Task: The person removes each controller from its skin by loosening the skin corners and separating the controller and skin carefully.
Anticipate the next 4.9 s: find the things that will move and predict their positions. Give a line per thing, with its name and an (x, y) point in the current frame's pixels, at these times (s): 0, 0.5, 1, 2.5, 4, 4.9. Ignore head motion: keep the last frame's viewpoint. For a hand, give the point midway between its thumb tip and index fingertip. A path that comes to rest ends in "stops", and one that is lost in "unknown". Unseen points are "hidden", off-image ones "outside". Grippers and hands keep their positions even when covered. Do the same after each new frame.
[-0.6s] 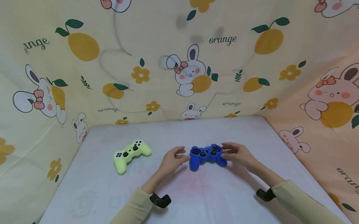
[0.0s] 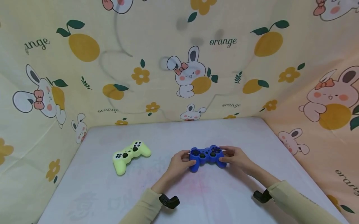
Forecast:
game controller in blue silicone skin: (207, 156) (206, 156) (200, 155) (198, 161) (200, 167) (199, 169)
left hand: (196, 156) (195, 156) (188, 155) (196, 157) (200, 166) (201, 168)
right hand: (222, 153) (222, 154) (217, 155) (215, 159) (208, 164) (207, 164)

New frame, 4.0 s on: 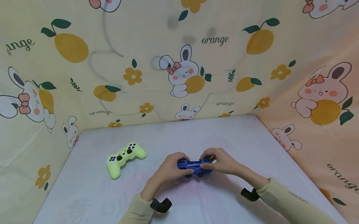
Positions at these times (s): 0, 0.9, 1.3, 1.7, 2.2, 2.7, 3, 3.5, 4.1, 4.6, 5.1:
right hand: (203, 164) (203, 163) (204, 160) (207, 158) (212, 158) (215, 160) (216, 162) (218, 164) (216, 164) (210, 158) (207, 159)

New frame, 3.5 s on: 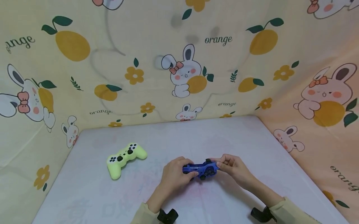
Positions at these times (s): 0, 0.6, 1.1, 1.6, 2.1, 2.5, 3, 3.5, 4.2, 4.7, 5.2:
left hand: (199, 170) (199, 169) (199, 169) (199, 169) (195, 164) (195, 166) (195, 166) (195, 162) (187, 158) (181, 156) (182, 159)
right hand: (220, 165) (218, 165) (212, 159) (210, 160) stops

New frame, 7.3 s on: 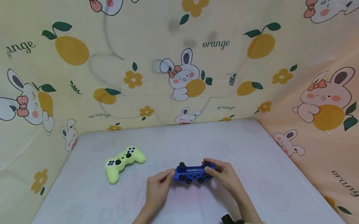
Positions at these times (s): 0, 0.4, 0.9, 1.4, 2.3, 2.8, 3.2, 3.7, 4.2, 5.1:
game controller in blue silicone skin: (195, 174) (194, 172) (193, 172) (194, 172) (193, 167) (192, 163) stops
left hand: (179, 171) (185, 168) (183, 170) (183, 169) (182, 163) (180, 157) (181, 159) (180, 159) stops
right hand: (207, 164) (208, 162) (209, 164) (210, 165) (208, 159) (206, 153) (205, 157) stops

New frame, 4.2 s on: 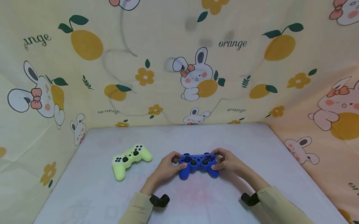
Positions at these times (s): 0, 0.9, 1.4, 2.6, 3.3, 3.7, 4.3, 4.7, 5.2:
left hand: (187, 161) (187, 162) (187, 163) (187, 165) (190, 161) (194, 161) (197, 161) stops
right hand: (214, 161) (215, 161) (215, 161) (217, 163) (216, 161) (212, 160) (208, 158) stops

